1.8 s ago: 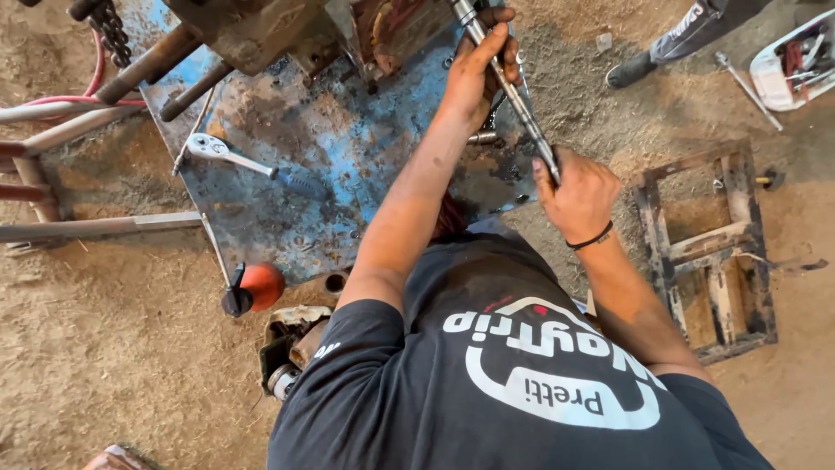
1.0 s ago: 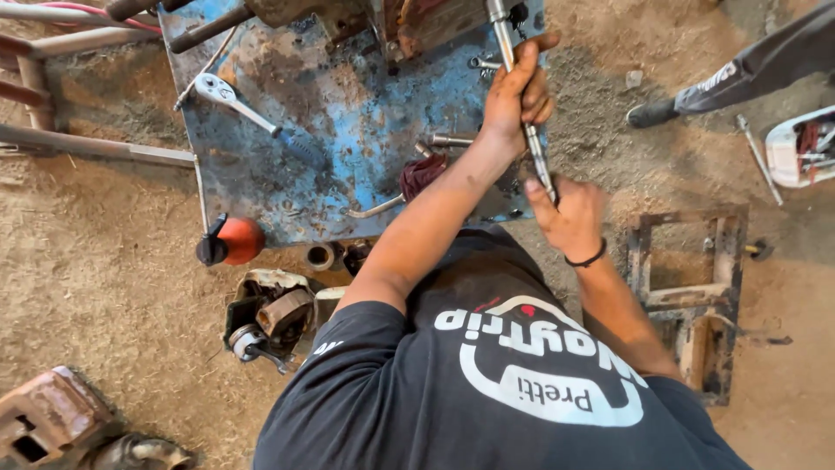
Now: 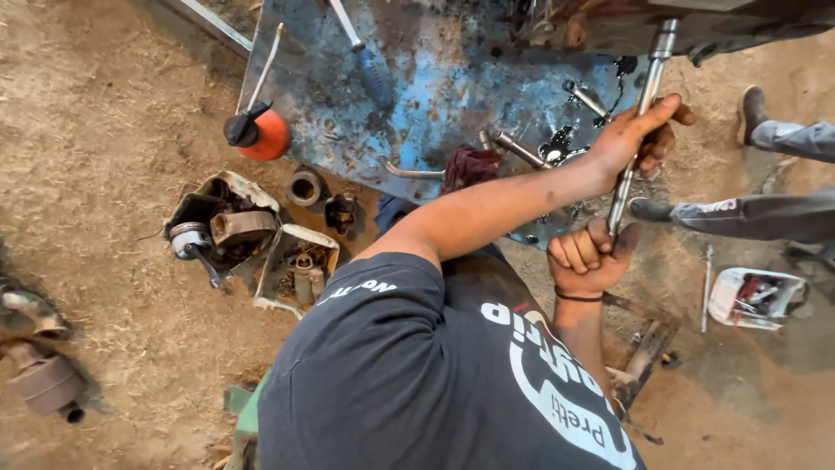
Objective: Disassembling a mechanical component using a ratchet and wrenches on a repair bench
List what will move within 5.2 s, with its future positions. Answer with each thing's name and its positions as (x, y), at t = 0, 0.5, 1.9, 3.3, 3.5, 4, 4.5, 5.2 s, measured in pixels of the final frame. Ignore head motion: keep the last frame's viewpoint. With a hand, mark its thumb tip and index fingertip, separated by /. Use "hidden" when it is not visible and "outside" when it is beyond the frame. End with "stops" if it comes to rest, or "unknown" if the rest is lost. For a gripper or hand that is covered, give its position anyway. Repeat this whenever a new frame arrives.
chrome socket extension bar: (639, 128) (639, 129) (513, 110) (501, 98) (496, 108) (420, 144) (354, 177) (414, 119)
blue-handled ratchet: (350, 33) (350, 33) (350, 33) (350, 33) (350, 33) (350, 33) (398, 114) (473, 242)
left hand: (674, 101)/(690, 124) (672, 107)/(677, 128) (531, 81)/(539, 74) (512, 106)/(520, 112) (510, 105)/(513, 113) (424, 143)/(437, 145) (371, 195)/(378, 178) (416, 131)/(428, 134)
right hand: (639, 226)/(605, 250) (623, 225)/(600, 238) (497, 182)/(498, 192) (501, 127)/(495, 160) (496, 128)/(486, 156) (431, 176)/(437, 168) unknown

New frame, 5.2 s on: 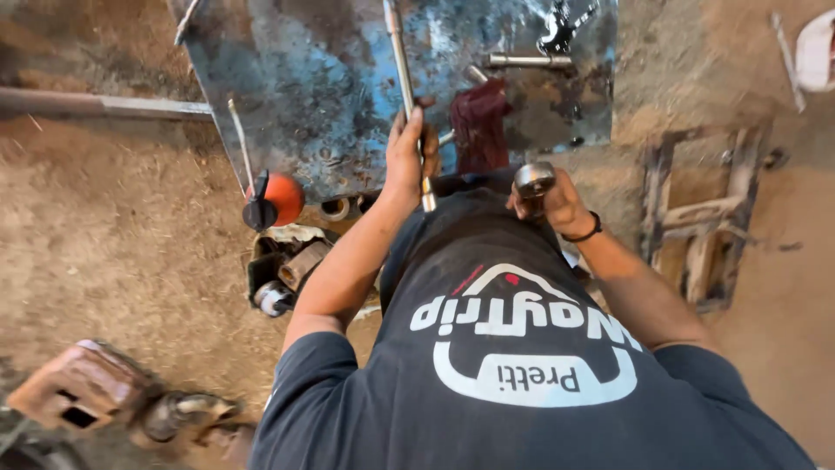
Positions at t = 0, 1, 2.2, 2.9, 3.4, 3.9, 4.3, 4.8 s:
chrome socket extension bar: (408, 102) (440, 122) (479, 79) (486, 80) (484, 78) (492, 85) (476, 92) (479, 98)
blue-handled ratchet: (534, 189) (589, 181) (601, 149) (605, 148) (600, 150) (608, 135) (593, 147) (592, 152)
left hand: (418, 113)/(430, 107) (451, 106)/(450, 94) (492, 65)/(495, 66) (498, 65)/(501, 58) (499, 61)/(500, 61) (505, 62)/(509, 58) (491, 87)/(499, 89) (495, 99)/(496, 90)
right hand: (547, 209)/(514, 199) (472, 230)/(523, 199) (496, 188)/(547, 160) (512, 177)/(544, 157) (528, 158)/(524, 144) (532, 167)/(521, 136) (533, 163)/(515, 149) (521, 185)/(521, 155)

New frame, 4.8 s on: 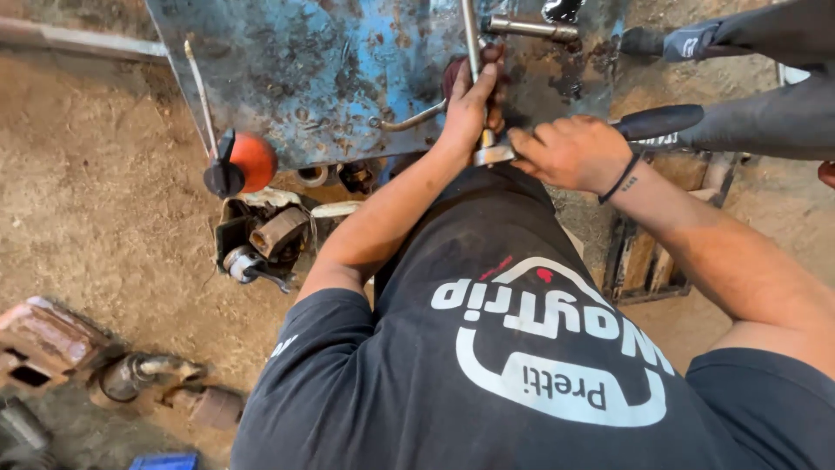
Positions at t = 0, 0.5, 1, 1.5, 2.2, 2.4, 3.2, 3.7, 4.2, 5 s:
chrome socket extension bar: (475, 63) (487, 57) (503, 53) (491, 49) (479, 22) (485, 19) (476, 17) (480, 16) (488, 12) (496, 9)
blue-handled ratchet: (592, 134) (613, 122) (628, 110) (619, 129) (632, 92) (601, 150) (635, 117) (611, 92) (610, 87) (613, 68)
left hand: (493, 65)/(495, 55) (502, 48)/(504, 27) (525, 80)/(514, 68) (520, 76)/(513, 105) (509, 67)/(512, 93) (512, 62)/(516, 91) (506, 61)/(505, 85) (508, 53)/(509, 80) (513, 46)/(518, 71) (517, 42)/(521, 65)
right hand: (512, 163)/(516, 131) (528, 148)/(540, 120) (542, 124)/(560, 115) (685, 130)/(699, 82) (729, 50)/(720, 49) (569, 216)/(550, 195) (661, 157)/(653, 138) (722, 38)/(705, 41) (736, 29)/(703, 38) (724, 24)/(697, 33)

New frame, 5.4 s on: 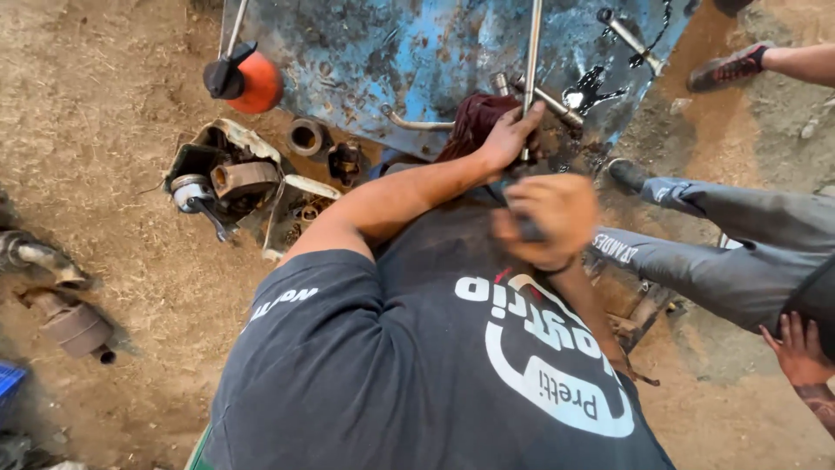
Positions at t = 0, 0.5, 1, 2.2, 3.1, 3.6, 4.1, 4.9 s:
chrome socket extension bar: (531, 72) (518, 55) (525, 72) (523, 70) (523, 68) (521, 67) (549, 76) (561, 81)
blue-handled ratchet: (519, 209) (575, 170) (586, 170) (539, 186) (583, 175) (574, 182) (620, 211) (622, 246)
left hand: (541, 103)/(542, 125) (523, 100)/(523, 119) (534, 99)/(531, 109) (535, 86)/(528, 102) (540, 78)/(528, 98) (531, 82)/(525, 101) (561, 113)/(545, 127) (569, 127)/(550, 146)
right hand: (534, 241)/(541, 210) (671, 170)/(647, 168) (671, 166)/(642, 162) (573, 209)/(590, 191) (663, 176)/(663, 166) (656, 152)/(629, 159) (695, 254)/(713, 229) (745, 294)/(718, 267)

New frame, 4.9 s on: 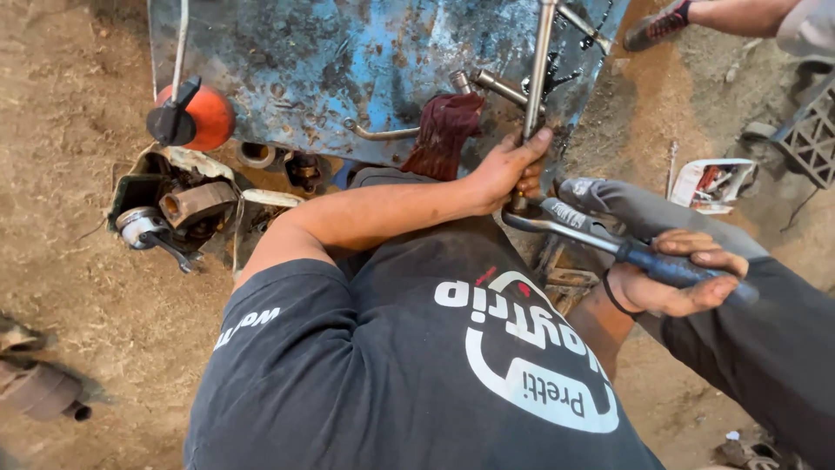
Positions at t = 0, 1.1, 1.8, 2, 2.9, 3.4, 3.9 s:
chrome socket extension bar: (536, 91) (529, 107) (542, 96) (539, 95) (612, 115) (619, 101) (631, 97)
blue-handled ratchet: (616, 248) (578, 205) (648, 252) (619, 215) (655, 249) (683, 224) (737, 244)
left hand: (549, 136)/(532, 154) (542, 129)/(534, 148) (557, 131)/(540, 154) (553, 130)/(537, 148) (616, 141)/(603, 152) (627, 128)/(617, 144) (638, 130)/(629, 139)
right hand: (734, 285)/(706, 259) (664, 185)/(634, 179) (749, 266)/(768, 259) (715, 211)/(700, 198) (749, 274)/(748, 263) (788, 235)/(781, 220) (825, 252)/outside

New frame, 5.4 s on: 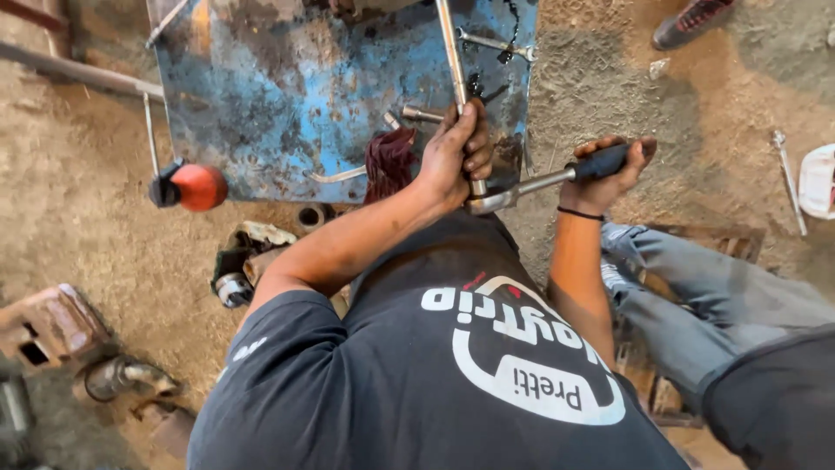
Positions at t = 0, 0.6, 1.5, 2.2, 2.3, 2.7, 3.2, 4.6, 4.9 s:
chrome socket extension bar: (459, 89) (513, 111) (601, 46) (610, 28) (595, 31) (600, 35) (593, 40) (596, 34) (615, 27)
blue-handled ratchet: (561, 178) (604, 249) outside (627, 181) (710, 169) (661, 166) outside outside (586, 187)
left hand: (468, 109)/(479, 116) (521, 155)/(527, 164) (625, 72)/(634, 72) (635, 65)/(650, 43) (618, 64)/(635, 44) (616, 56)/(634, 39) (604, 45)/(624, 31) (617, 33)/(626, 19) (646, 20)/(646, 10)
right hand: (638, 146)/(634, 144) (712, 241)/(723, 231) outside (791, 133)/(762, 120) outside (760, 138)/(756, 130) outside outside (601, 153)/(584, 157)

